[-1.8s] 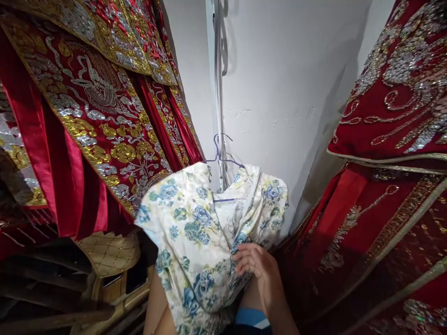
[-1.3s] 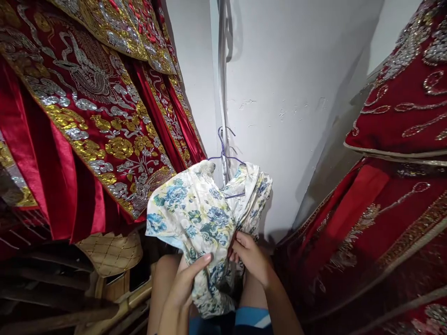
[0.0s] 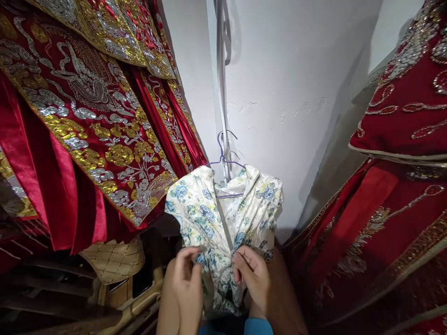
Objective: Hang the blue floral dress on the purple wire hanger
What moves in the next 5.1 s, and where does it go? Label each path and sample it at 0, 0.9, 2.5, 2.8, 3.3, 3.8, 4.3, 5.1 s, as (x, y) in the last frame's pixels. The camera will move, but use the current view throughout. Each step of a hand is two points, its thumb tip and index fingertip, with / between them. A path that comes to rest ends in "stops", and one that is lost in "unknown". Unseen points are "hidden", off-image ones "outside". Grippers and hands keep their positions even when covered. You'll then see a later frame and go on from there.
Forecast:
blue floral dress: (222, 233) (223, 218) (236, 259) (225, 280) (237, 298) (244, 287) (224, 249) (226, 240)
left hand: (202, 259)/(197, 249) (238, 271)/(238, 281) (197, 244)/(201, 250) (277, 312)/(290, 321) (206, 255)/(219, 239) (214, 304)/(203, 297) (178, 234)/(172, 238) (196, 190)/(197, 181)
right hand: (235, 252)/(234, 269) (235, 181)/(234, 188) (238, 257)/(238, 272) unknown

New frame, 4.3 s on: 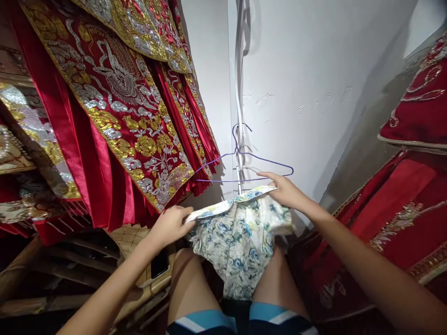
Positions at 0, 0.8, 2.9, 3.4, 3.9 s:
blue floral dress: (239, 237) (241, 228) (236, 222) (238, 221) (245, 219)
purple wire hanger: (241, 166) (241, 166) (238, 156) (240, 159) (245, 149)
left hand: (195, 221)/(190, 224) (212, 180)/(213, 172) (186, 180)/(189, 177) (196, 186)/(200, 183) (200, 190)/(200, 186)
right hand: (267, 190)/(255, 175) (272, 192)/(271, 196) unknown

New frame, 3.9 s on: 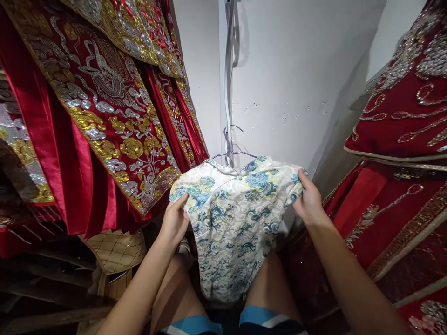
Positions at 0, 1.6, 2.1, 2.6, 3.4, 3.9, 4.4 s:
blue floral dress: (232, 223) hidden (189, 284) (230, 232) (224, 221) (228, 222) (231, 219)
purple wire hanger: (232, 156) hidden (169, 252) (244, 171) (232, 175) stops
right hand: (299, 171)/(290, 173) (240, 216)/(233, 210) (259, 221)/(266, 237) (295, 195)/(291, 198) (232, 246)/(235, 264) (233, 259)/(235, 277) (240, 176)/(237, 187)

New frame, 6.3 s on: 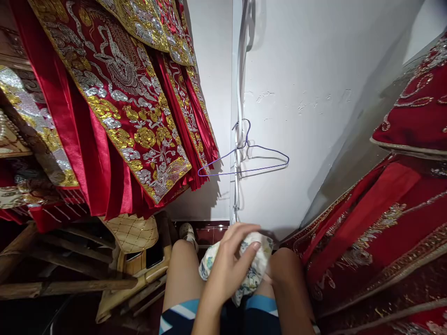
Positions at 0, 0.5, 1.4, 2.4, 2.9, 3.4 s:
blue floral dress: (248, 265) (271, 253) (247, 226) (253, 235) (246, 227) (236, 224)
left hand: (256, 242)/(262, 229) (229, 261)/(222, 259) (192, 182)/(198, 189) (219, 229)/(216, 227) (207, 182)/(204, 188) (213, 169)/(216, 162)

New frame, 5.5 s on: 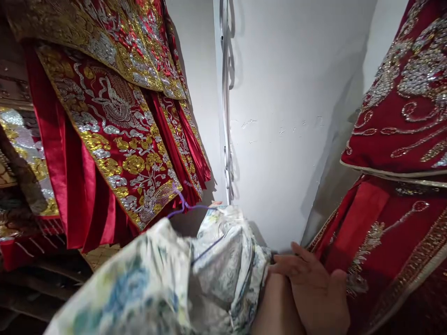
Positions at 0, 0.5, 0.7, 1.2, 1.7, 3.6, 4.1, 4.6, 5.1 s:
blue floral dress: hidden hidden hidden (217, 236) (230, 228) (236, 285) (232, 282) (227, 278) (220, 252)
right hand: (347, 284)/(292, 259) (286, 264)/(264, 270) (259, 259)/(252, 266) (229, 257)/(238, 274) (225, 255)/(228, 267) (246, 262)/(246, 274) unknown

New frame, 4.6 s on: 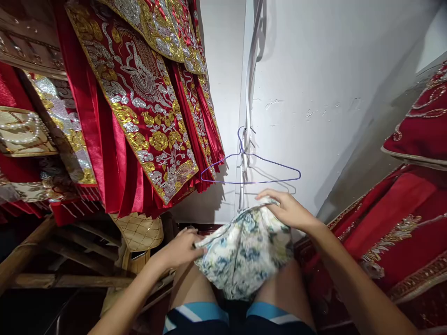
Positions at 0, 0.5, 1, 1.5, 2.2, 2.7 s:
blue floral dress: (244, 251) (236, 229) (238, 226) (245, 230) (254, 226) (259, 204)
purple wire hanger: (248, 168) (248, 168) (248, 168) (253, 164) (252, 152) (255, 134)
right hand: (264, 206)/(256, 202) (267, 192)/(265, 193) (267, 193)/(264, 196) (282, 182)/(287, 161) unknown

